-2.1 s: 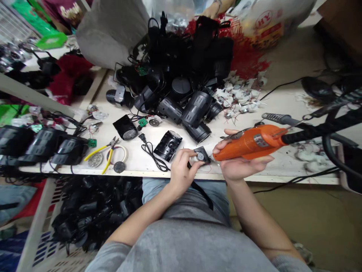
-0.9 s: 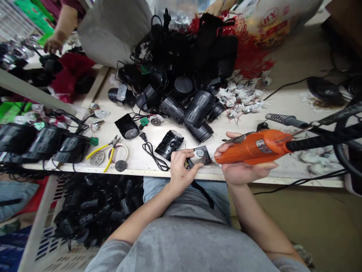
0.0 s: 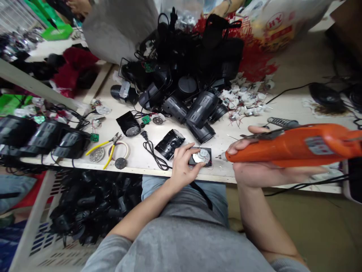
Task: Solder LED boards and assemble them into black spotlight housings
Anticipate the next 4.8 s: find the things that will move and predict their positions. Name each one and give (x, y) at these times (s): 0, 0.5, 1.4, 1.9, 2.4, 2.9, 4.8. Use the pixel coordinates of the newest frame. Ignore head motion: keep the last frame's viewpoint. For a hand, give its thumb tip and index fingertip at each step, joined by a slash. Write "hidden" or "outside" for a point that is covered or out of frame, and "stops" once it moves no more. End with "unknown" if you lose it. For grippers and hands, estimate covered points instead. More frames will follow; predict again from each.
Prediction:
orange electric screwdriver: (291, 147) (277, 142) (272, 142) (272, 134) (255, 133) (240, 132) hidden
left hand: (204, 161)/(199, 151) (204, 160)/(201, 151) (206, 159)/(202, 150) (206, 159)/(202, 149) (201, 156)/(196, 157) (202, 155)/(197, 160) (200, 161)/(201, 160)
right hand: (336, 173)/(248, 130) (320, 167)/(238, 131) (311, 161)/(237, 130) (309, 155)/(234, 128) unknown

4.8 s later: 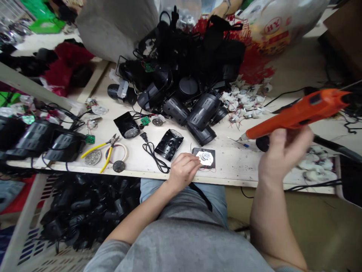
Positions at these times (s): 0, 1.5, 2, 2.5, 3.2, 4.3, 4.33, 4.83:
small wired motor with white mount: hidden hidden hidden hidden (230, 142) (206, 156) stops

